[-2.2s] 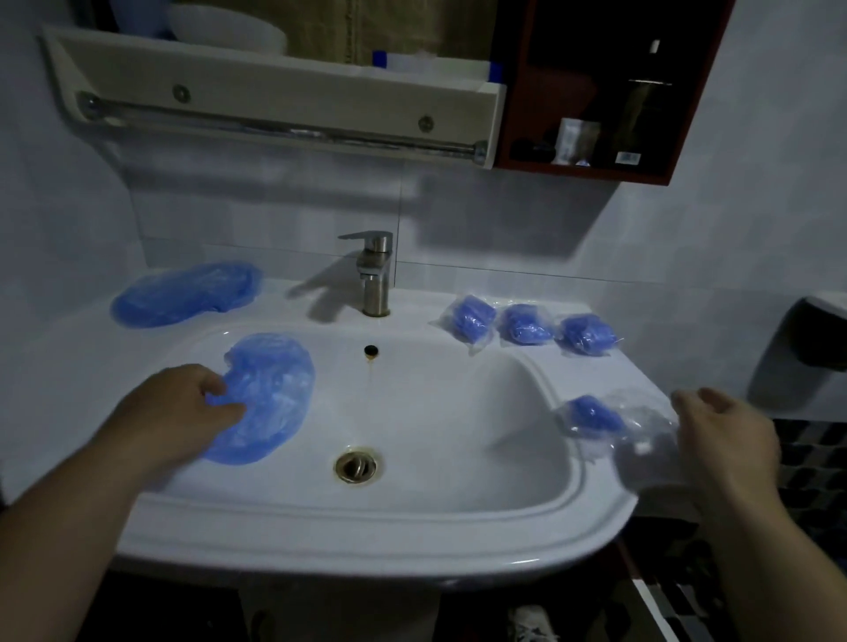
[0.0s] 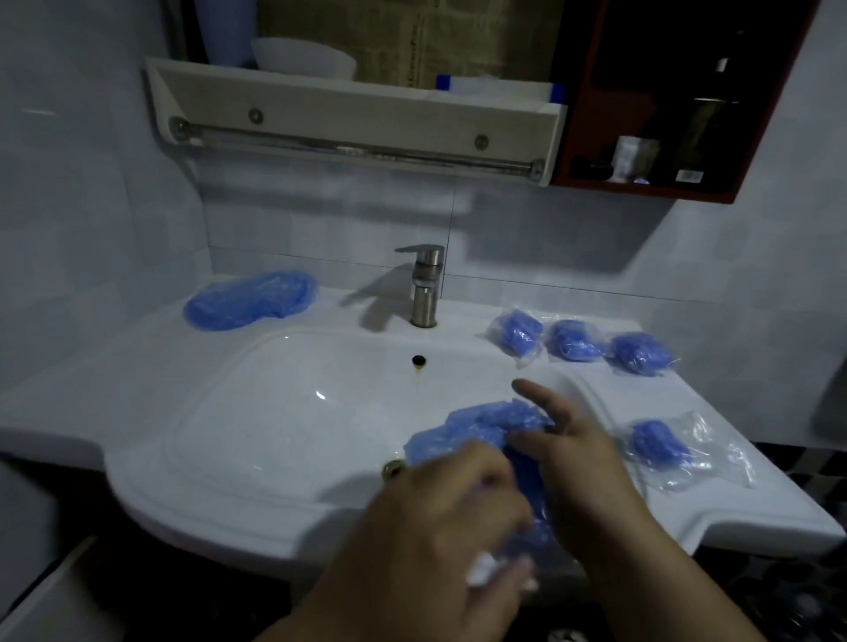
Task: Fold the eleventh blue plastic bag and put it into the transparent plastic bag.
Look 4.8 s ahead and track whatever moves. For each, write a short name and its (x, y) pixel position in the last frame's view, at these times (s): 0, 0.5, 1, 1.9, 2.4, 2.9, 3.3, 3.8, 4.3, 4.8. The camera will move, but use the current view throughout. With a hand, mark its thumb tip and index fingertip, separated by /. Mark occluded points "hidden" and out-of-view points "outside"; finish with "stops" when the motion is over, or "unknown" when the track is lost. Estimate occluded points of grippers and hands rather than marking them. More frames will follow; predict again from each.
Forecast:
blue plastic shoe-cover bag: (487, 457) (442, 457) (426, 456) (448, 559) (427, 505) (431, 523) (438, 524) (394, 541) (412, 547) (441, 531)
right hand: (508, 443)/(507, 382) (477, 442)/(463, 398) (519, 460)/(483, 396) (508, 567)/(468, 534) (491, 505)/(479, 505) (498, 498)/(495, 435) (368, 511)/(365, 458) (413, 513)/(411, 492) (409, 543)/(409, 485) (503, 558)/(459, 526)

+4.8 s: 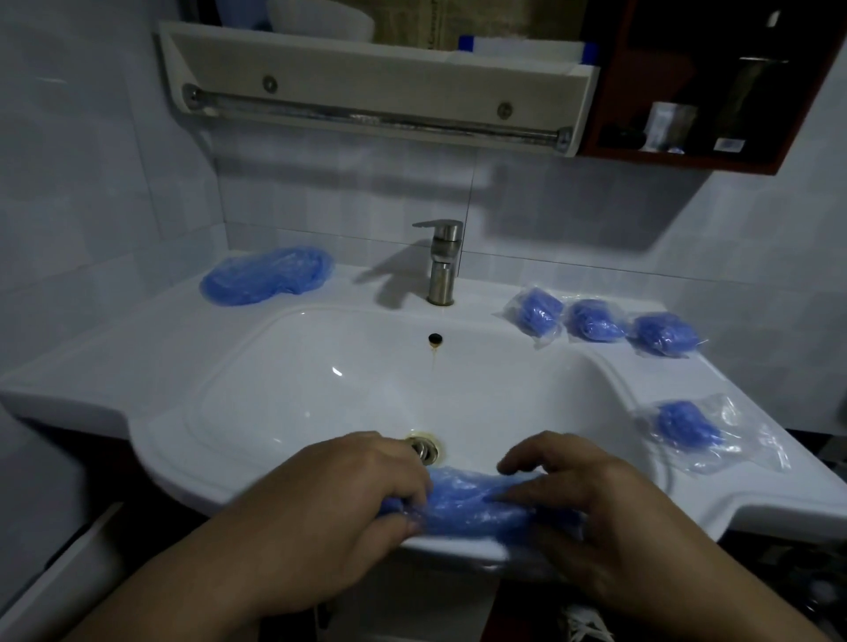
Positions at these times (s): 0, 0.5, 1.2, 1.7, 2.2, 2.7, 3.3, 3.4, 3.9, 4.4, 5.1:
blue plastic shoe-cover bag: (463, 506) (455, 505) (431, 501) (417, 506) (432, 508) (475, 522) (461, 511) (458, 512) (420, 506) (401, 498) (452, 532)
left hand: (433, 522)/(427, 506) (402, 481)/(410, 479) (417, 463)/(403, 440) (395, 458)/(355, 427) (415, 484)/(409, 461) (437, 542)/(427, 529) (436, 480)/(419, 483) (436, 479)/(420, 491) (396, 465)/(389, 476) (329, 436)/(351, 434) (436, 527)/(469, 510)
right hand: (527, 534)/(482, 501) (525, 496)/(509, 497) (409, 551)/(399, 456) (447, 555)/(435, 458) (449, 559)/(439, 448) (501, 569)/(468, 487) (505, 486)/(479, 453) (495, 508)/(472, 479) (472, 599)/(420, 462) (467, 510)/(429, 475) (485, 506)/(446, 477)

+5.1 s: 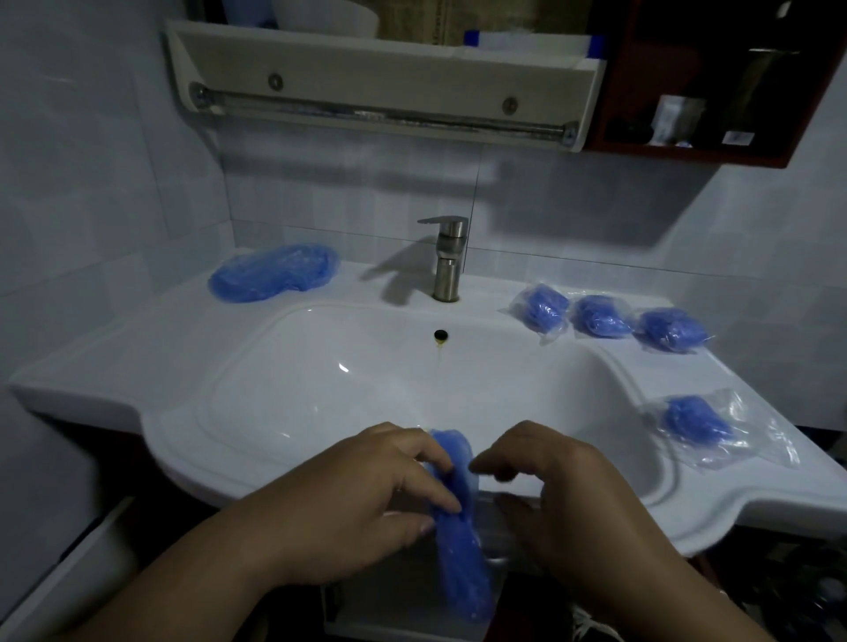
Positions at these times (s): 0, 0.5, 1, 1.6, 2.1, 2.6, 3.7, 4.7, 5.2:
blue plastic shoe-cover bag: (459, 524) (461, 499) (457, 489) (456, 488) (455, 483) (462, 489) (460, 498) (461, 505) (464, 511)
left hand: (444, 519)/(476, 503) (488, 487)/(448, 520) (448, 504)/(447, 498) (450, 501)/(461, 477) (467, 527)/(464, 497) (456, 511)/(451, 505) (456, 489)/(451, 486) (465, 485)/(456, 485) (470, 475)/(482, 486)
right hand: (492, 499)/(453, 471) (461, 523)/(478, 526) (452, 553)/(449, 510) (463, 503)/(474, 486) (446, 541)/(443, 499) (473, 506)/(477, 514) (473, 502)/(475, 501) (474, 498)/(474, 494) (469, 483)/(462, 471)

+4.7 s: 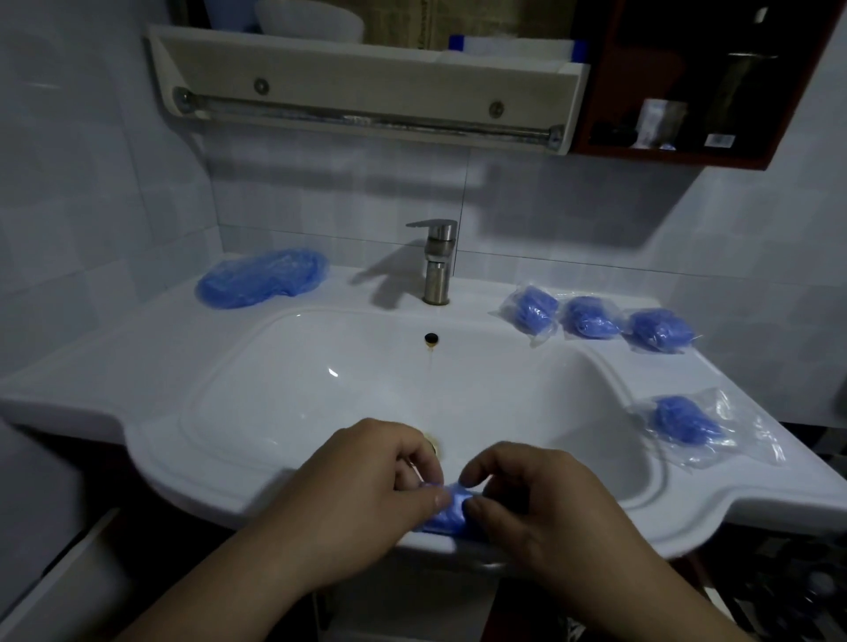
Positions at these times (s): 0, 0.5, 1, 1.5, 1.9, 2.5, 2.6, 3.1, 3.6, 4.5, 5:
blue plastic shoe-cover bag: (450, 511) (453, 517) (515, 435) (645, 425) (490, 426) (531, 370) (511, 390) (484, 417) (456, 439) (468, 433) (595, 366)
transparent bag with folded blue plastic inside: (703, 425) (703, 425) (703, 425) (690, 412) (501, 416) (446, 423) (447, 425) (470, 458) (460, 455) (480, 440) (602, 380)
left hand: (453, 490)/(445, 490) (459, 480)/(470, 490) (492, 429)/(496, 416) (475, 429)/(486, 405) (448, 364)/(461, 382) (440, 405)/(449, 399) (446, 406)/(452, 401) (488, 450)/(520, 381) (473, 424)/(496, 415) (497, 435)/(473, 425) (519, 381)/(501, 353)
right hand: (462, 503)/(463, 499) (458, 488)/(451, 476) (514, 441)/(528, 455) (660, 430)/(662, 437) (509, 442)/(508, 431) (533, 384)/(540, 376) (514, 397)/(520, 394) (493, 426)/(500, 417) (465, 448)/(471, 441) (552, 402)/(572, 376) (632, 408)/(634, 401)

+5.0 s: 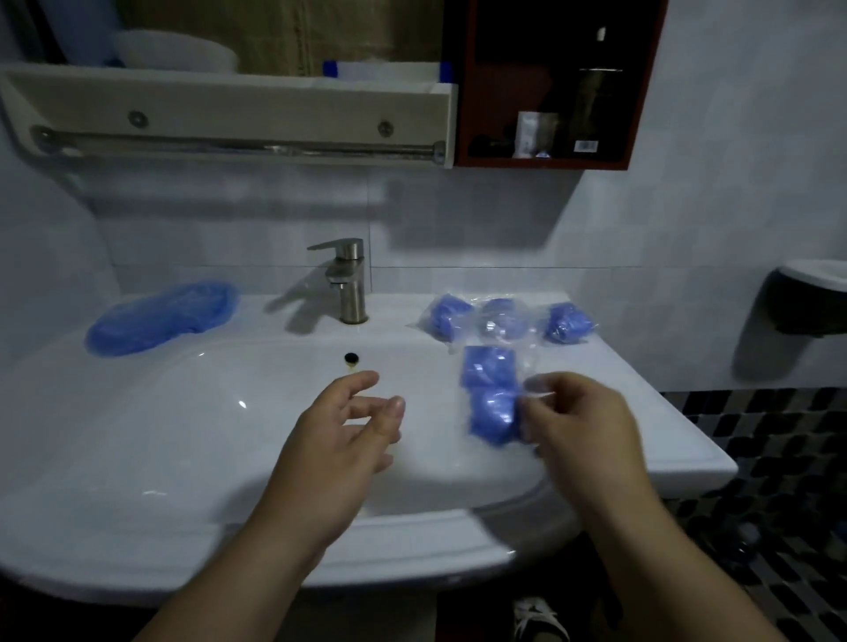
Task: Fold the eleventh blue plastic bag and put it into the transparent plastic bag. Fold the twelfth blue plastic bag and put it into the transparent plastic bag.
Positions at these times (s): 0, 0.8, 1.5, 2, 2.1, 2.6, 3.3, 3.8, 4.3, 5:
blue plastic shoe-cover bag: (488, 368) (594, 393) stops
blue plastic shoe-cover bag: (161, 316) (161, 316) (161, 316) (231, 353) (240, 406) (266, 463) (310, 424) (315, 411) (339, 538) (334, 520)
transparent bag with folded blue plastic inside: (495, 381) (600, 414) stops
left hand: (396, 397)/(384, 370) (223, 391)/(216, 365) (151, 355)/(143, 360) (200, 341)/(199, 322) (221, 366)/(223, 335) (216, 374)/(198, 342) (277, 413)/(263, 391) (296, 449)/(281, 400) (239, 585)/(279, 547) (261, 497)/(261, 484)
right hand: (519, 405)/(520, 398) (338, 444)/(339, 402) (282, 402)/(278, 390) (312, 406)/(323, 352) (333, 404)/(338, 335) (320, 456)/(314, 460) (343, 418)/(348, 446) (349, 402)/(322, 415) (388, 545)/(374, 541) (383, 473)/(390, 450)

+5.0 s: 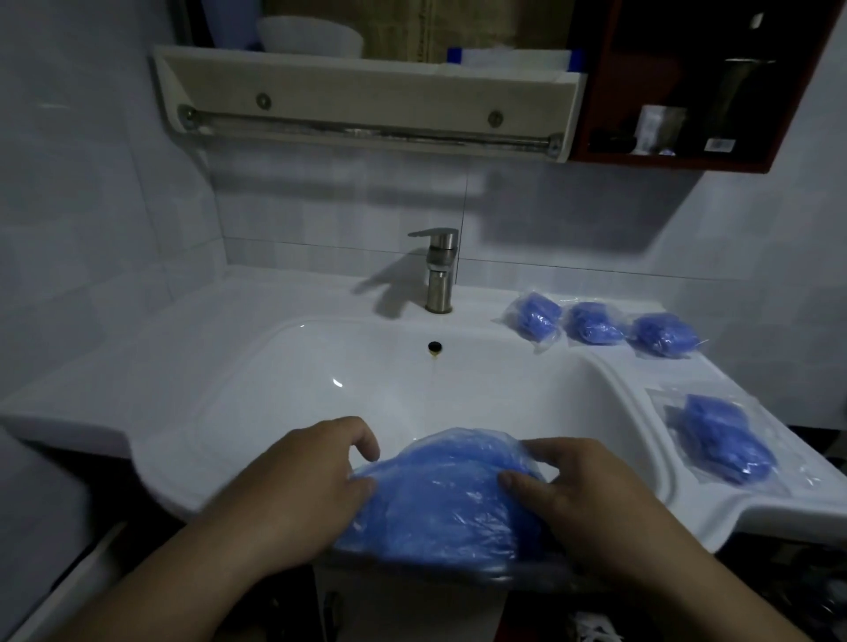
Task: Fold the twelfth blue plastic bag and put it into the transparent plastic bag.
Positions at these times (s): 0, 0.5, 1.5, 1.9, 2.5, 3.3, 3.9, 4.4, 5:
blue plastic shoe-cover bag: (443, 503) (429, 497) (435, 529) (459, 529) (452, 513) (399, 515) (429, 522) (433, 525) (452, 529)
left hand: (377, 470)/(378, 458) (388, 474)/(397, 450) (434, 612)/(456, 510) (418, 529)/(421, 509) (406, 488)/(413, 492) (387, 465)/(374, 462) (465, 574)/(465, 464) (436, 569)/(440, 504) (452, 564)/(458, 489)
right hand: (499, 465)/(500, 443) (373, 494)/(370, 466) (432, 538)/(429, 448) (477, 565)/(437, 479) (502, 491)/(489, 501) (438, 585)/(409, 467) (421, 545)/(439, 511) (421, 619)/(433, 543) (449, 565)/(432, 481)

